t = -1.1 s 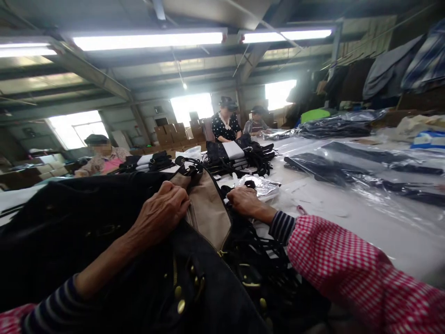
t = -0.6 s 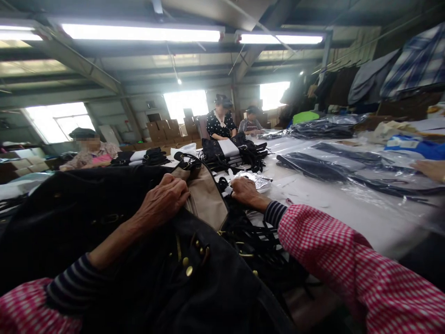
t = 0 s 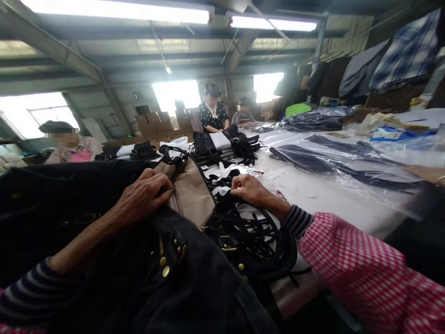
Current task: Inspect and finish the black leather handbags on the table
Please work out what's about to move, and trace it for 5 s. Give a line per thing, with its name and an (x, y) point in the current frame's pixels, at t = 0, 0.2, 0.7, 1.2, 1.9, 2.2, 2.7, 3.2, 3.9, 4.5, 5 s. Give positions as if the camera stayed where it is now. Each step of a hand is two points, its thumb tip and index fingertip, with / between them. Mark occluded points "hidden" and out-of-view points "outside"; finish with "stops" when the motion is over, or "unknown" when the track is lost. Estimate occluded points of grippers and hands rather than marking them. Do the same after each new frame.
black leather handbag with beige lining: (129, 241) (127, 242) (120, 243) (125, 246) (130, 249) (133, 247) (132, 246) (130, 261) (136, 269) stops
bundled black strap with white wrap: (223, 192) (219, 192) (242, 173) (297, 220) (302, 218) (301, 219) (282, 207) (254, 200) (224, 225) (225, 221) (232, 218)
left hand: (171, 191)/(168, 193) (170, 190)/(168, 191) (165, 189)/(164, 189) (167, 190)/(165, 189) (167, 191)/(165, 191) (167, 191)/(166, 191) (168, 191)/(167, 192) (169, 187)/(167, 192) (170, 182)/(168, 190) (170, 184)/(171, 191) (170, 188)/(176, 184)
right hand: (235, 194)/(234, 195) (228, 197)/(227, 197) (257, 171)/(256, 173) (301, 225)/(310, 228) (263, 199)/(260, 195) (259, 198)/(256, 197) (255, 194)/(252, 196) (241, 176)/(243, 176) (178, 192)/(186, 197) (180, 189)/(179, 193) (178, 191)/(182, 190)

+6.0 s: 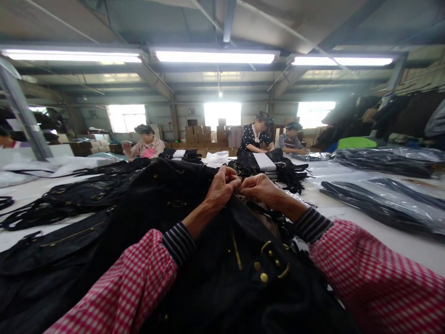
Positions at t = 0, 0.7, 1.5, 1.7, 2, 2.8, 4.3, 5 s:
bundled black strap with white wrap: (298, 243) (301, 236) (285, 226) (283, 227) (287, 238) (290, 240) (291, 246) (286, 244)
left hand: (240, 184)/(237, 177) (245, 201)/(242, 200) (246, 193)/(241, 196) (244, 190)/(242, 194) (244, 188)/(242, 194) (244, 189)/(241, 194) (242, 193)/(241, 198) (231, 211)/(243, 218)
right hand: (237, 193)/(243, 195) (251, 202)/(250, 203) (252, 175)/(257, 178) (249, 182)/(252, 186) (244, 185)/(246, 189) (248, 187)/(250, 187) (243, 189)/(248, 194) (294, 247)/(292, 240)

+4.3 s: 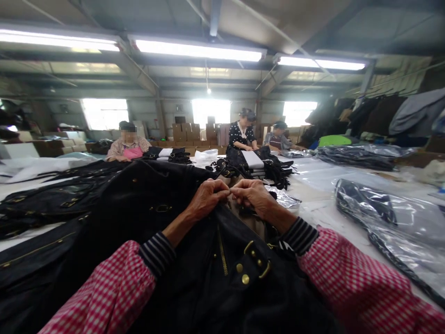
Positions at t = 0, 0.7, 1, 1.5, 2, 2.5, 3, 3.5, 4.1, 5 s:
black leather handbag with beige lining: (188, 260) (178, 263) (171, 264) (175, 253) (181, 253) (188, 263) (204, 237) (207, 234) (197, 251) (175, 263)
bundled black strap with white wrap: (278, 243) (274, 240) (281, 201) hidden hidden hidden hidden hidden hidden hidden
left hand: (231, 192)/(230, 197) (219, 212)/(231, 219) (222, 193)/(225, 203) (234, 185)/(237, 195) (236, 187)/(243, 196) (251, 227)/(256, 212) unknown
right hand: (231, 189)/(236, 193) (281, 242)/(279, 235) (284, 202)/(285, 201) (234, 200)/(235, 194) (241, 206)/(239, 207) (273, 203)/(272, 204) (245, 181)/(243, 172) (243, 157)/(241, 156) (275, 208)/(271, 213) (290, 227)/(278, 222)

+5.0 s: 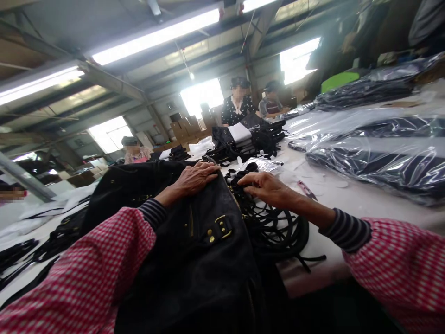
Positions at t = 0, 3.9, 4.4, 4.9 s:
black leather handbag with beige lining: (167, 241) (101, 289) (101, 289) hidden
black leather handbag with gold buckles: hidden outside outside (149, 243)
right hand: (246, 193)/(237, 191) (36, 72)/(74, 71) unknown

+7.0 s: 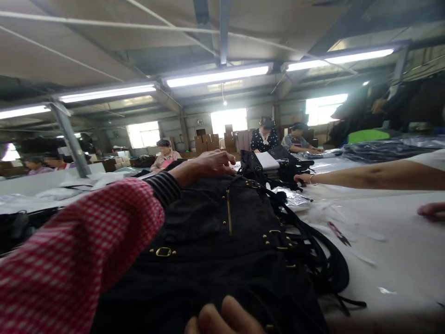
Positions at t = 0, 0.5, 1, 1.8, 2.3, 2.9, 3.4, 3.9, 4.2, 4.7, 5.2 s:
black leather handbag with gold buckles: (198, 241) (198, 240) (196, 239) (239, 233) (215, 240) (201, 244) (201, 245) (200, 245) (207, 234) stops
left hand: (234, 175)/(235, 170) (223, 170)/(217, 164) (194, 153)/(189, 144) (207, 137)/(203, 138) (243, 187)/(240, 173) (176, 185)/(184, 180) (180, 198)/(186, 191) (219, 166)/(215, 165) (254, 180)/(246, 168) (239, 174)/(240, 168) (229, 166)/(220, 160)

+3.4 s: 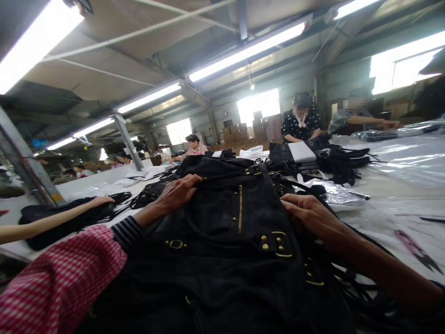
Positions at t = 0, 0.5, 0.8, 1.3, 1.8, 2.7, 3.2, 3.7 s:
black leather handbag with gold buckles: (212, 237) (211, 237) (217, 227) (221, 227) (218, 227) (214, 239) (228, 255) (232, 261)
left hand: (195, 189)/(202, 182) (227, 156)/(226, 155) (273, 171)/(265, 157) (258, 163)/(259, 157) (245, 155)/(235, 149) (245, 154)/(240, 150) (288, 241)/(302, 235) (260, 253)/(281, 267)
right hand: (274, 206)/(275, 214) (272, 195)/(265, 200) (267, 210)/(259, 213) (260, 213)/(253, 210) (262, 186)/(262, 193) (265, 192)/(265, 193) (281, 230)/(282, 239) (344, 293)/(334, 301)

